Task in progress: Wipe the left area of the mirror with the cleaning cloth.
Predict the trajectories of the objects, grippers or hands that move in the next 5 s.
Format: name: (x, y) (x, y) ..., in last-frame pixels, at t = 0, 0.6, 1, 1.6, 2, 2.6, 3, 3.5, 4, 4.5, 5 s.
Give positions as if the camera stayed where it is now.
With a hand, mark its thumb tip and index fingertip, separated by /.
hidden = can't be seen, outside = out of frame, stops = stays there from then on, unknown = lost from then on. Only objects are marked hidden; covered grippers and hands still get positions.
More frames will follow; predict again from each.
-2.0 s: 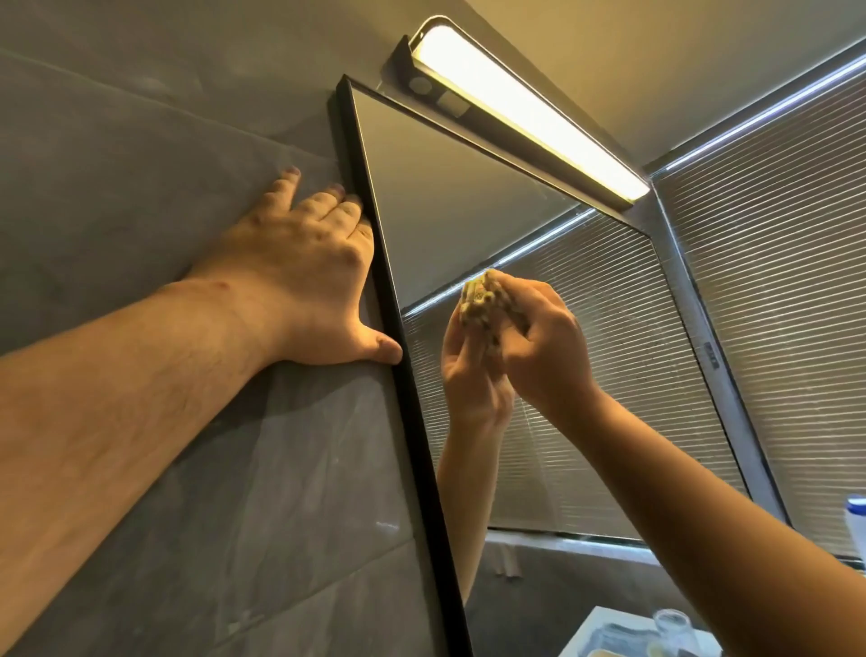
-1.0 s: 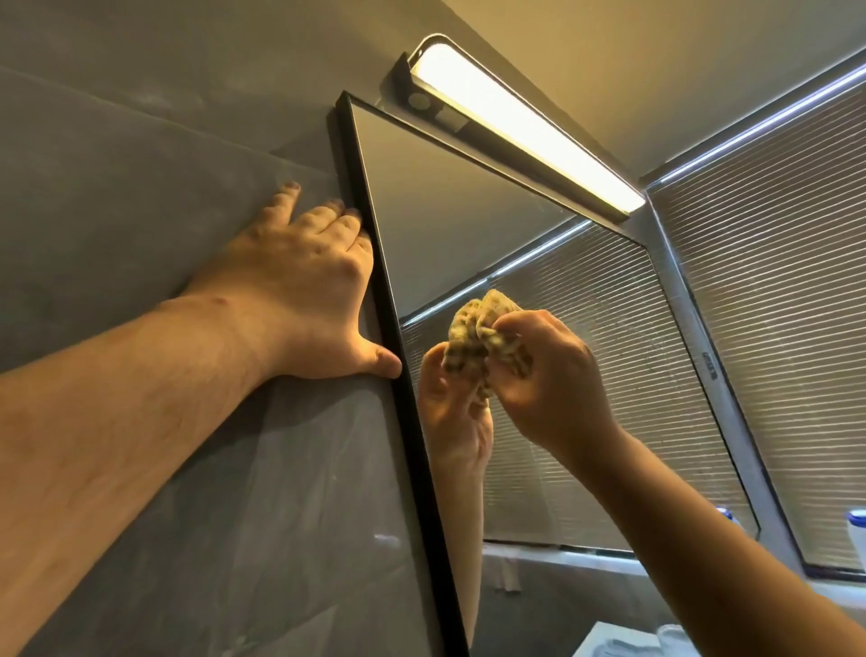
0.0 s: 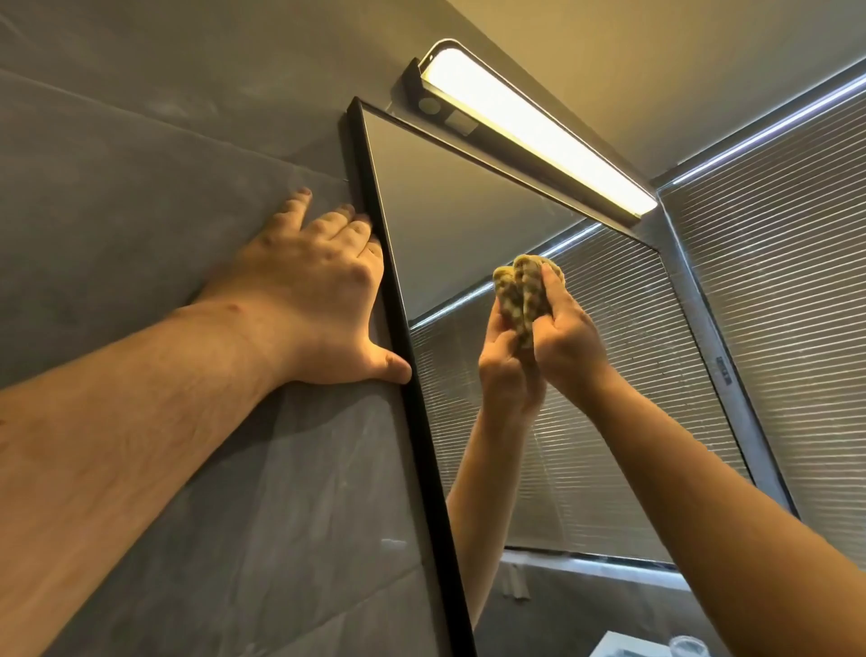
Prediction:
yellow checkered cleaning cloth: (530, 291) (454, 388) (439, 310) (443, 348) (436, 363) (469, 370) (558, 382) (616, 377) (566, 277) (630, 362) (549, 253)
left hand: (422, 373)/(382, 231) (422, 372)/(381, 231) (420, 370)/(381, 230) (420, 366)/(380, 230) (423, 389)/(385, 254) (448, 491)/(362, 356) (454, 503)/(364, 362) (589, 388)/(610, 379) (548, 293)/(565, 283) (607, 367)/(627, 371) (533, 270)/(537, 262)
right hand: (543, 318)/(540, 268) (458, 419)/(455, 378) (451, 331)/(439, 294) (460, 378)/(442, 339) (444, 397)/(428, 351) (479, 402)/(471, 354) (570, 395)/(560, 359) (616, 372)/(595, 371) (567, 276)/(551, 278) (636, 350)/(618, 349) (552, 253)/(534, 257)

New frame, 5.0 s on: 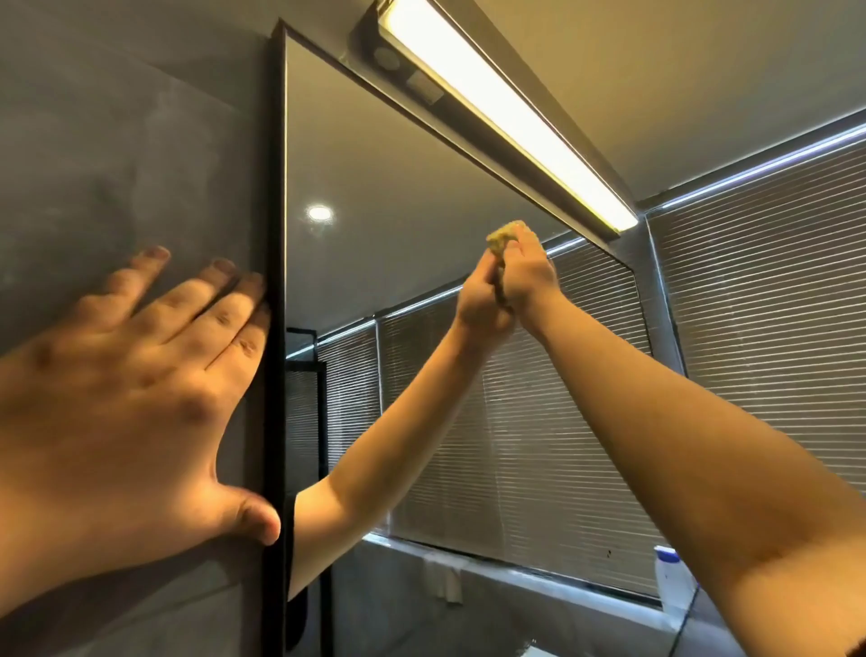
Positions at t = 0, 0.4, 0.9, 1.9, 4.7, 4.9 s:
yellow checkered cleaning cloth: (505, 249) (502, 227) (503, 210) (382, 151) hidden (521, 467)
left hand: (487, 266)/(496, 259) (498, 245)/(506, 238) (478, 231)/(497, 224) (284, 536)/(226, 323) unknown
right hand: (508, 250)/(488, 251) (507, 222)/(486, 222) (505, 204)/(490, 207) (381, 176)/(382, 140) unknown

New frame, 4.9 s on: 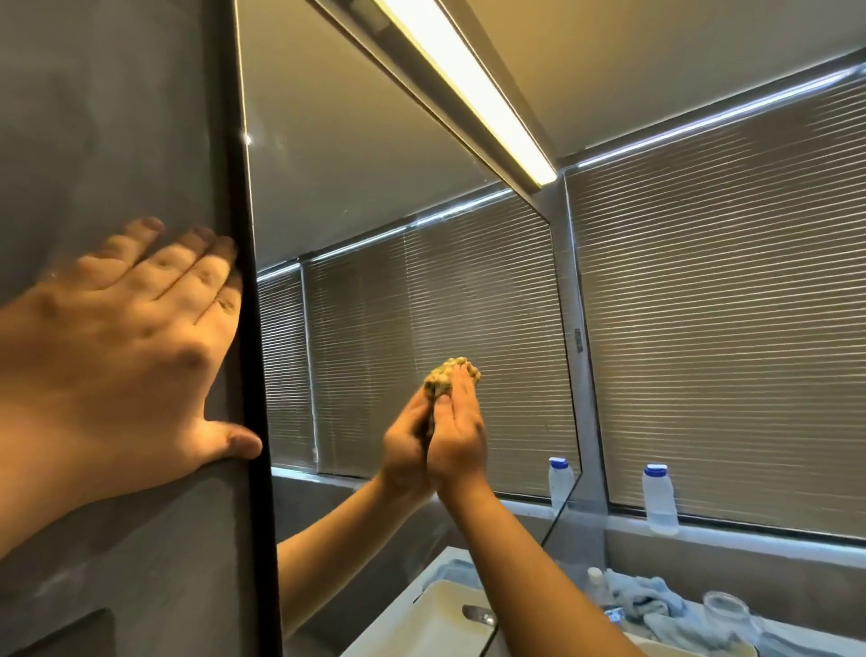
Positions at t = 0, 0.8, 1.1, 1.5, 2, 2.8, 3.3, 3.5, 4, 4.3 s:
yellow checkered cleaning cloth: (453, 378) (458, 346) (411, 336) (389, 334) (456, 355) (477, 357) (463, 292) (429, 249) (381, 280) (460, 368)
left hand: (434, 385)/(459, 365) (446, 354)/(462, 337) (383, 358)/(389, 348) (373, 366)/(394, 346) (439, 365)/(461, 351) (466, 359)/(480, 349) (450, 314)/(465, 312) (402, 281)/(429, 266) (259, 469)/(204, 342) (454, 366)/(434, 363)
right hand: (442, 392)/(455, 362) (452, 359)/(459, 332) (399, 358)/(406, 322) (385, 361)/(391, 317) (445, 367)/(460, 344) (473, 360)/(480, 343) (462, 293)/(447, 300) (422, 254)/(405, 260) (378, 314)/(382, 279) (454, 375)/(465, 356)

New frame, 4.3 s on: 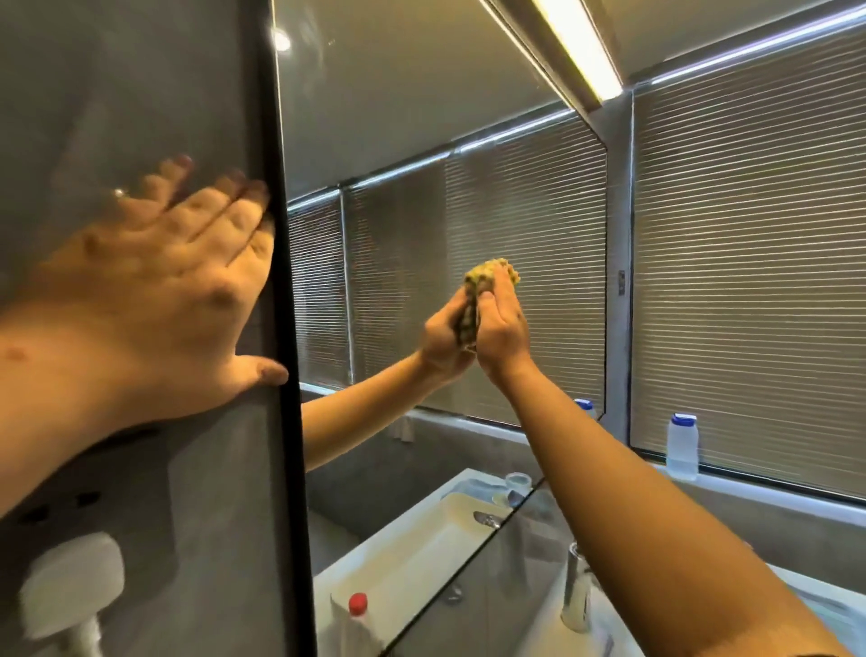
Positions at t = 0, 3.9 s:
yellow checkered cleaning cloth: (487, 287) (499, 498)
left hand: (480, 280)/(461, 279) (448, 510)/(469, 472)
right hand: (480, 291)/(494, 277) (497, 510)/(500, 472)

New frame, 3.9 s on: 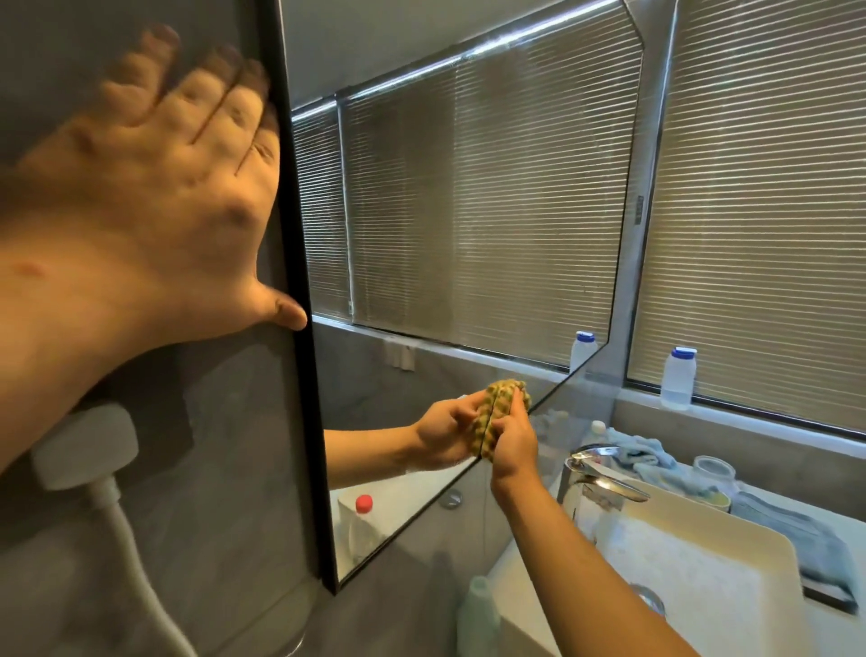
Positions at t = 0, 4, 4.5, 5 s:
yellow checkered cleaning cloth: (503, 410) (358, 491) (489, 395) (386, 487)
right hand: (502, 421)/(505, 388) (366, 489)/(365, 475) (492, 378)/(491, 375) (393, 495)/(395, 472)

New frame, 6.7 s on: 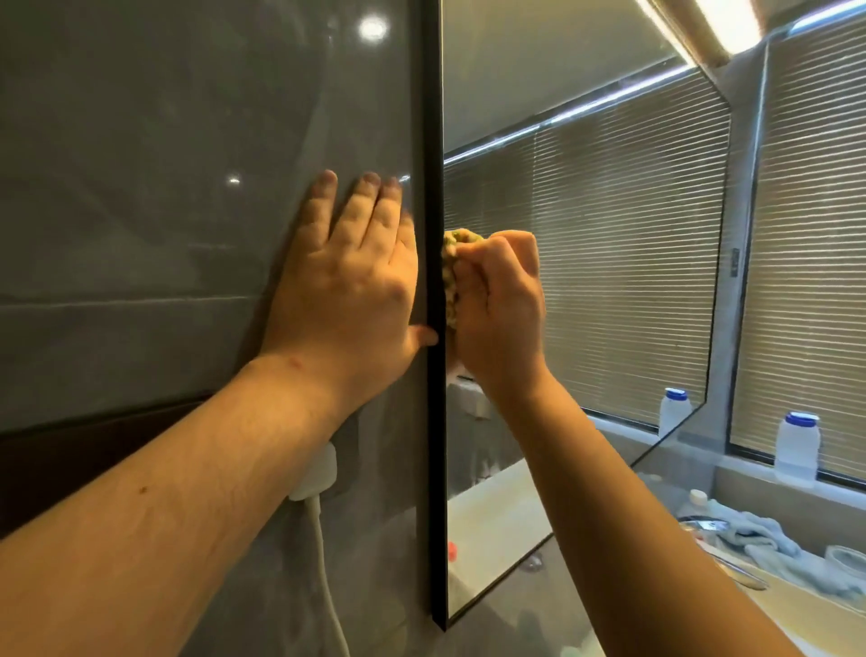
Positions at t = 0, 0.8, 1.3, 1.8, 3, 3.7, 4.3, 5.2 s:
yellow checkered cleaning cloth: (457, 264) (458, 121) (466, 74) (467, 28) outside (463, 30) (497, 164) outside
left hand: (425, 331)/(390, 203) (447, 229)/(414, 56) (444, 157)/outside (450, 139)/outside (441, 164)/(384, 36) (406, 156)/(375, 24) (399, 143)/(389, 71) unknown
right hand: (471, 256)/(458, 260) (461, 98)/(462, 75) (470, 62)/(470, 32) (475, 29)/outside outside (468, 50)/outside (512, 170)/(504, 128) outside

